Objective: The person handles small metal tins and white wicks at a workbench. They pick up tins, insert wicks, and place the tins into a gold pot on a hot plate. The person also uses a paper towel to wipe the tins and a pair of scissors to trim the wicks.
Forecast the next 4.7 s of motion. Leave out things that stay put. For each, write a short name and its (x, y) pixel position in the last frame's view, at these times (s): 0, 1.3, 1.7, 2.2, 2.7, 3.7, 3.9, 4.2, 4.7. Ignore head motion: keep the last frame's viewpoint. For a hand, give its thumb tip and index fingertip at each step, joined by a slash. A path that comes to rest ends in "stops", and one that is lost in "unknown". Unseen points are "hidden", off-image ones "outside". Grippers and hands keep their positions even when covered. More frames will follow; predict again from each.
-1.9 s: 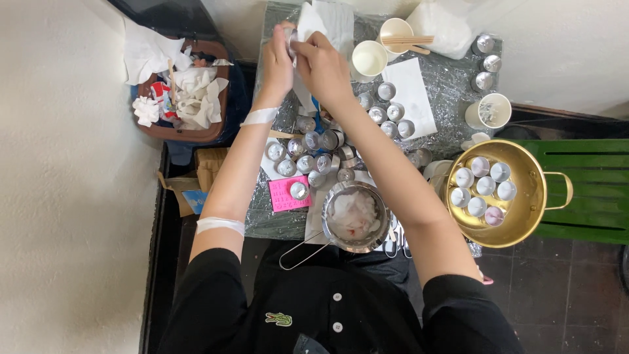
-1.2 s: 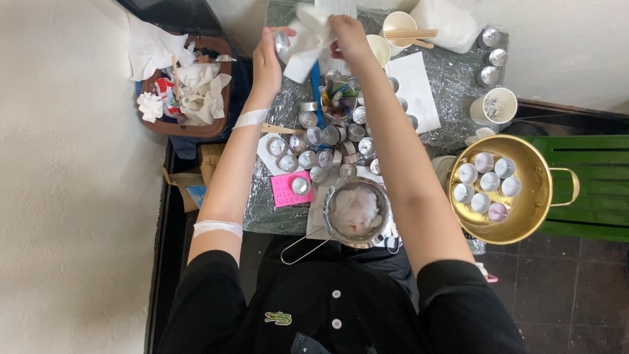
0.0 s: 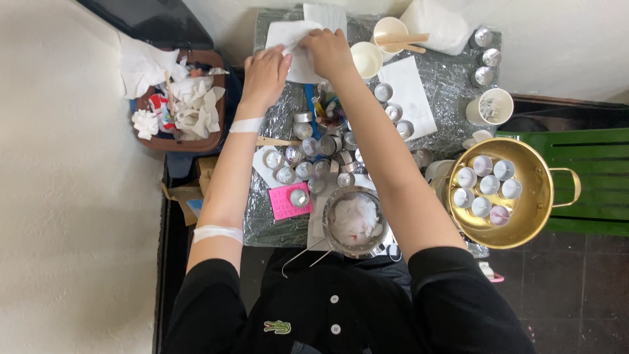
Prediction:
white paper towel: (295, 47) (314, 121) stops
small metal tin: hidden (313, 135) (353, 179) (358, 178) (393, 124) hidden hidden hidden hidden
left hand: (287, 55)/(284, 58) (328, 144)/(302, 110) (357, 183)/(341, 159) (362, 193)/(350, 164) (309, 185)/(308, 165) (330, 256)/(320, 231) (335, 259)/(322, 234) (334, 262)/(323, 240) (332, 256)/(323, 237)
right hand: (316, 51)/(301, 41) (387, 119)/(388, 109) (352, 181)/(366, 163) (363, 169)/(368, 156) (405, 130)/(398, 123) (405, 258)/(409, 251) (391, 233)/(396, 222) (370, 154)/(367, 152) (379, 142)/(376, 142)

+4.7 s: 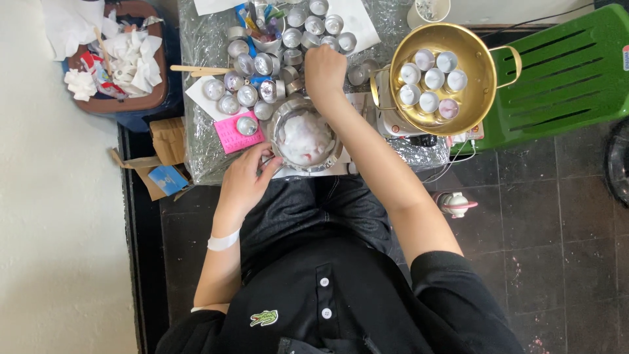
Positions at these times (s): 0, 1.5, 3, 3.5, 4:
small metal tin: hidden (307, 101) (306, 113) (305, 116) (302, 120)
left hand: (280, 160)/(270, 146) (301, 108)/(315, 87) (299, 109)/(315, 97) (302, 112)/(313, 101) (292, 110)/(313, 105)
right hand: (320, 62)/(318, 63) (308, 114)/(316, 103) (314, 115)/(316, 109) (311, 121)/(315, 111) (312, 124)/(312, 110)

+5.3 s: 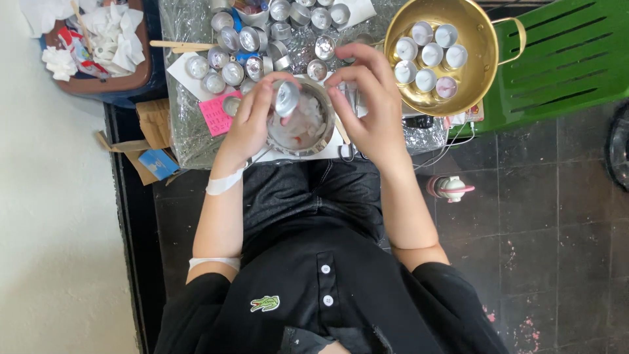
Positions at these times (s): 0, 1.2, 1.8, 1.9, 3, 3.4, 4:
small metal tin: (285, 98) (280, 62) (281, 56) stops
short white wick: hidden (349, 92) (334, 84) (334, 84) (331, 98) (328, 98) (321, 97)
left hand: (266, 82)/(296, 86) (300, 69)/(285, 56) (330, 95)/(328, 83) (329, 95)/(326, 87) (327, 103)/(327, 96) (321, 102)/(328, 98) (322, 107)/(325, 99)
right hand: (331, 91)/(335, 84) (351, 93)/(350, 87) (341, 84)/(340, 77) (342, 84)/(345, 76) (333, 103)/(338, 99) (332, 107)/(335, 98) (329, 109)/(335, 97)

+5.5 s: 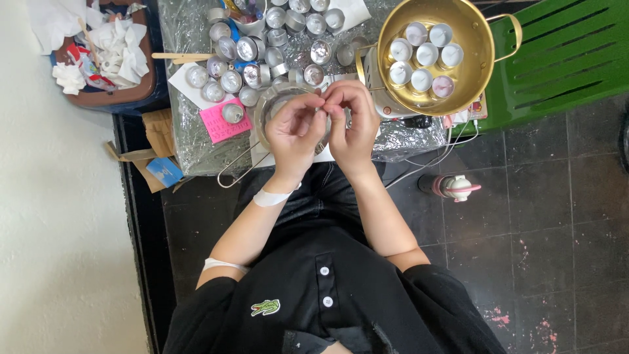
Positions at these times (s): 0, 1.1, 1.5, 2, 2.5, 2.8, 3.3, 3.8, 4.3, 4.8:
short white wick: (323, 104) (294, 69) (278, 56) hidden hidden hidden hidden hidden hidden hidden
left hand: (321, 113)/(318, 101) (294, 76)/(291, 66) (275, 67)/(280, 59) (216, 96)/(213, 88) (122, 118)/(73, 106) (217, 126)/(182, 101) (261, 134)/(248, 111) (282, 62)/(284, 58) (303, 35)/(302, 35) outside
right hand: (326, 100)/(331, 102) (336, 66)/(335, 71) (283, 59)/(275, 26) (222, 122)/(194, 66) (203, 166)/(162, 109) (245, 151)/(229, 100) (319, 145)/(316, 126) (320, 155)/(317, 139) (324, 161)/(322, 143) (333, 175)/(328, 154)

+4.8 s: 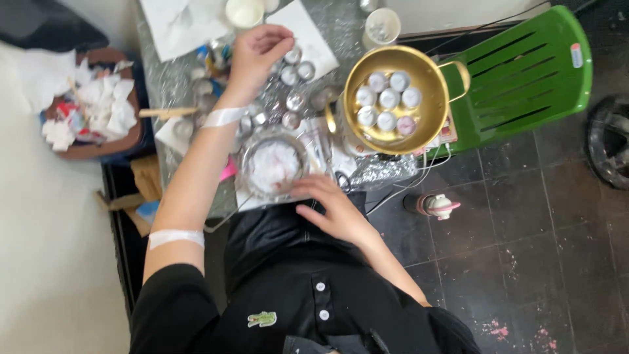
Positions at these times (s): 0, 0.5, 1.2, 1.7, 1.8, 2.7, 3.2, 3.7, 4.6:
small metal tin: outside outside hidden hidden hidden outside (364, 17) (295, 128) (294, 152)
paper cup of wick tabs: (381, 28) (381, 28) (390, 11) (335, 14) (338, 16) (341, 26) stops
left hand: (291, 47)/(290, 40) outside (380, 18)/(378, 14) (332, 14)/(328, 13) (333, 18)/(331, 18) (332, 38)/(332, 31) (303, 44)/(299, 24) (275, 128)/(303, 123) (272, 137)/(301, 146)
right hand: (302, 208)/(296, 190) (336, 152)/(328, 131) (337, 138)/(329, 119) (335, 141)/(327, 124) (334, 143)/(325, 126) (383, 4)/outside (339, 22)/(336, 14) (290, 148)/(291, 136) (286, 164)/(286, 155)

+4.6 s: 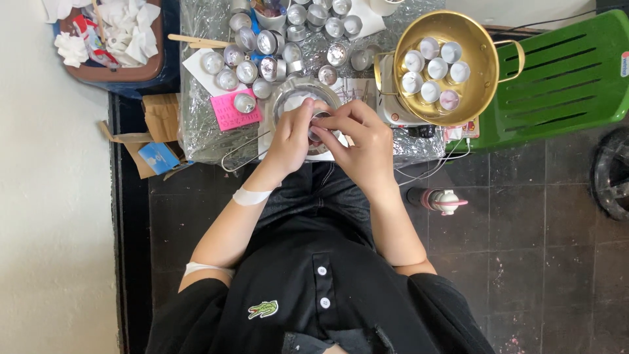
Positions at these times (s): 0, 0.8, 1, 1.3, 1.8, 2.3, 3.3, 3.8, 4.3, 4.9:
small metal tin: (318, 124) (294, 110) (295, 111) (292, 109) (305, 117) (312, 127) (310, 122) (312, 126) (310, 128) (310, 132)
pink tweezers: hidden hidden hidden hidden hidden hidden (372, 148) (338, 165) (332, 173) (336, 179)
left hand: (306, 100)/(332, 116) (274, 89)/(308, 107) (274, 89)/(308, 107) (273, 90)/(306, 108) (286, 97)/(317, 115) (294, 109)/(328, 127) (292, 102)/(324, 117) (294, 114)/(324, 116) (294, 131)/(317, 112) (293, 138)/(310, 117)
right hand: (318, 130)/(321, 120) (350, 138)/(356, 134) (349, 137)/(354, 134) (353, 144)/(365, 130) (351, 133)/(358, 118) (357, 106)/(358, 95) (352, 149)/(356, 139) (316, 147)/(323, 141) (314, 148)/(324, 150) (315, 146)/(325, 153)

